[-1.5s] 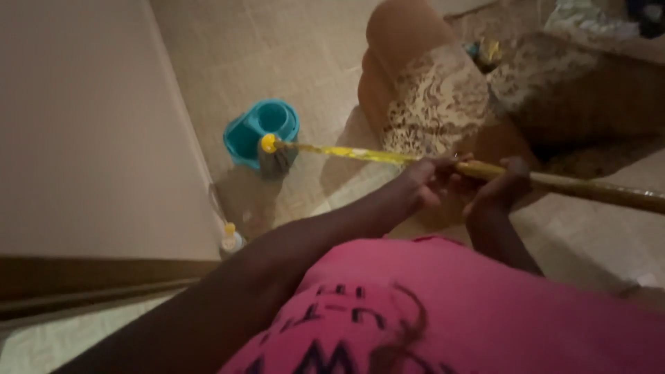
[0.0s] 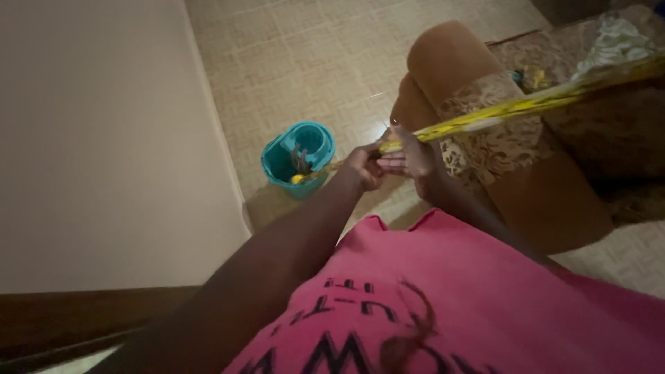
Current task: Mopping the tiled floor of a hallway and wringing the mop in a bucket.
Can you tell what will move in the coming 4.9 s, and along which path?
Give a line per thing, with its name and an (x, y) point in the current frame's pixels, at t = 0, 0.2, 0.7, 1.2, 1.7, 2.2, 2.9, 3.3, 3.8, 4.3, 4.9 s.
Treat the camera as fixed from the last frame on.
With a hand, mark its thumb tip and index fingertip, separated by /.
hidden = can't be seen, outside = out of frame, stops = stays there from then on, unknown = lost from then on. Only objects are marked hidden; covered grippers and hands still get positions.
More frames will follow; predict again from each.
mop with long yellow handle: (395, 144) (386, 141) (338, 98) (312, 73) (300, 69) (296, 67) (281, 66) (276, 55) (287, 54) (283, 63) (276, 73)
left hand: (380, 139)/(396, 143) (364, 141)/(372, 143) (346, 135)/(344, 134) (321, 99)/(305, 94) (313, 100)/(295, 91) (315, 113)/(300, 107) (293, 100)/(272, 94) (301, 99)/(280, 89) (297, 89)/(291, 96) (304, 114)/(290, 121) (290, 104)/(268, 108)
right hand: (398, 127)/(389, 141) (384, 122)/(383, 136) (342, 53)/(344, 64) (303, 22)/(309, 44) (280, 8)/(292, 32) (277, 23)/(287, 42) (256, 22)/(267, 35) (252, 31)/(267, 41) (276, 34)/(286, 40) (259, 18)/(275, 32) (262, 58)/(270, 65)

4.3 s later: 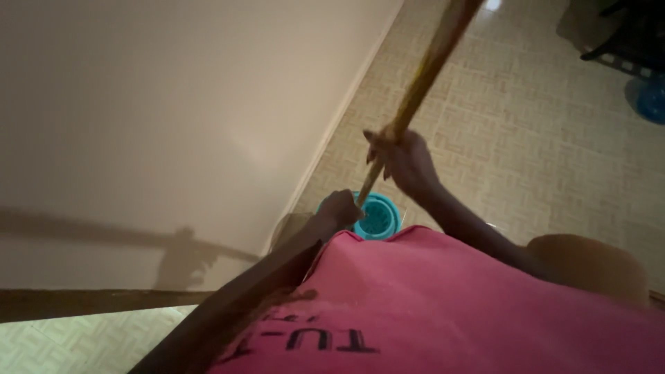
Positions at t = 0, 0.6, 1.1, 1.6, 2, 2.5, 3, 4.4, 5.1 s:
mop with long yellow handle: (374, 173) (364, 173) (368, 169) (354, 164) (355, 164) (342, 181) (341, 162) (343, 118) (332, 111)
left hand: (365, 217)/(351, 211) (358, 203)/(341, 188) (364, 185)/(355, 170) (327, 189)/(331, 175) (308, 206)/(310, 202) (328, 214)/(326, 211) (352, 187)/(345, 175) (327, 96)/(355, 90) (353, 134)/(344, 122)
right hand: (367, 139)/(375, 157) (354, 160)/(359, 168) (359, 160)/(365, 163) (351, 146)/(360, 141) (350, 143)/(361, 142) (335, 166)/(339, 164) (316, 137)/(326, 153) (327, 135)/(335, 110) (302, 92)/(320, 101)

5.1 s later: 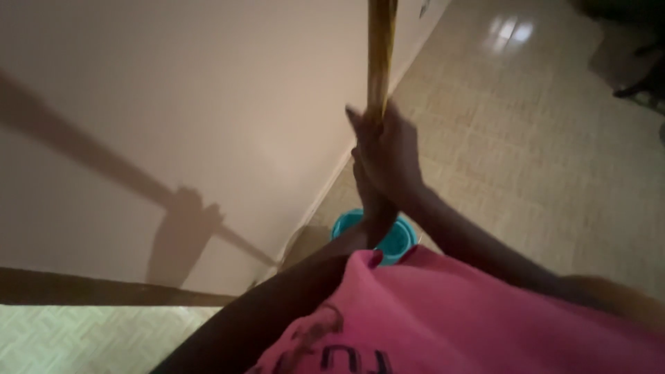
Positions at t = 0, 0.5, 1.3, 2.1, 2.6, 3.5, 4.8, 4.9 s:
mop with long yellow handle: (376, 130) (386, 144) (394, 145) (401, 153) (391, 151) (399, 166) (442, 249) (455, 251)
left hand: (393, 154)/(384, 141) (405, 156)/(399, 152) (401, 155)/(396, 162) (410, 178)/(402, 177) (396, 181)/(384, 179) (394, 184)/(386, 174) (400, 248)/(409, 266) (411, 235)/(428, 250)
right hand: (354, 110)/(368, 120) (381, 114)/(387, 110) (357, 132)/(371, 152) (373, 126)/(383, 157) (371, 121)/(384, 144) (371, 148)/(382, 165) (488, 223)/(475, 237) (518, 228)/(500, 241)

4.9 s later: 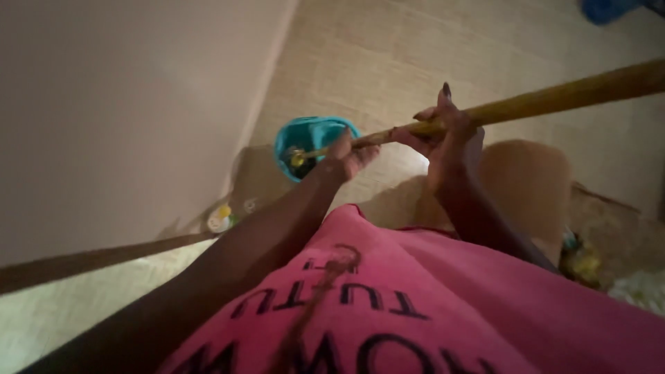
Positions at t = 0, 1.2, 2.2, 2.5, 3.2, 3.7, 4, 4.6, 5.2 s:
mop with long yellow handle: (390, 135) (360, 119) (337, 126) (358, 109) (345, 121) (340, 117) (336, 109) (349, 125) (406, 138)
left hand: (347, 129)/(366, 141) (338, 187)/(343, 191) (321, 181)/(325, 186) (334, 190)/(335, 187) (312, 203)/(316, 207) (316, 195)/(318, 196) (317, 194)/(316, 199) (319, 187)/(318, 191) (365, 135)/(375, 141)
right hand: (447, 93)/(430, 112) (364, 105)/(361, 109) (343, 111)/(337, 118) (372, 86)/(364, 96) (356, 99)/(355, 102) (344, 106)/(342, 110) (342, 94)/(336, 100) (371, 90)/(362, 106) (462, 88)/(446, 98)

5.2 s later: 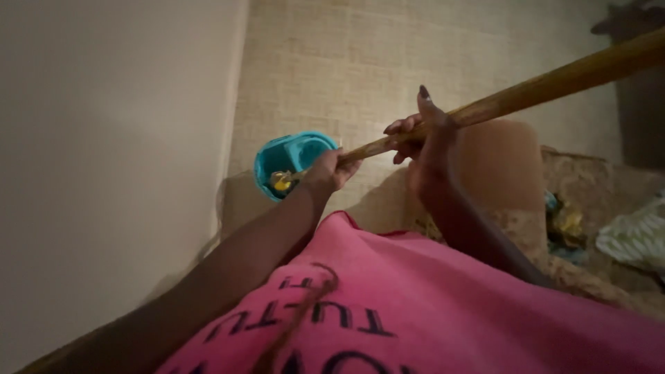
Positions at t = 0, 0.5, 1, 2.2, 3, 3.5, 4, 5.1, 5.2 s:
mop with long yellow handle: (382, 145) (386, 166) (412, 166) (450, 167) (415, 143) (418, 97) (402, 42) (373, 14) (376, 10)
left hand: (342, 146)/(352, 151) (375, 157)/(381, 156) (419, 157)/(424, 160) (456, 162)/(465, 164) (394, 148)/(396, 152) (403, 112)/(405, 100) (412, 56)/(405, 52) (393, 30)/(382, 38) (393, 25)/(384, 32)
right hand: (427, 98)/(413, 108) (412, 129)/(398, 141) (454, 150)/(439, 157) (491, 165)/(476, 163) (435, 121)/(419, 135) (427, 73)/(424, 94) (406, 45)/(398, 40) outside outside

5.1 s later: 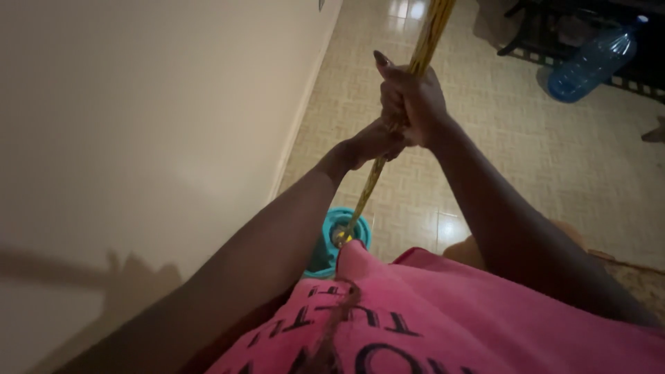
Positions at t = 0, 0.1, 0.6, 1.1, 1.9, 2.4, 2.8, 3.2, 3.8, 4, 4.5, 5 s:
mop with long yellow handle: (395, 125) (397, 123) (399, 114) (395, 123) (451, 162) (474, 148) (451, 145) (435, 133) (425, 115) (419, 104) (411, 117) (405, 117)
left hand: (414, 136)/(405, 141) (414, 132)/(407, 136) (410, 130)/(404, 133) (408, 137)/(402, 140) (481, 156)/(472, 164) (495, 158)/(483, 162) (473, 159)/(463, 166) (451, 141)/(444, 150) (436, 131)/(431, 127) (429, 113)/(423, 118) (434, 129)/(432, 119) (432, 119)/(426, 118)
right hand: (383, 64)/(400, 94) (388, 59)/(400, 91) (391, 71)/(396, 93) (389, 79)/(398, 98) (487, 97)/(481, 116) (554, 69)/(524, 108) (515, 76)/(500, 101) (480, 65)/(475, 82) (417, 82)/(434, 94) (413, 63)/(420, 82) (409, 62)/(413, 70) (398, 60)/(400, 69)

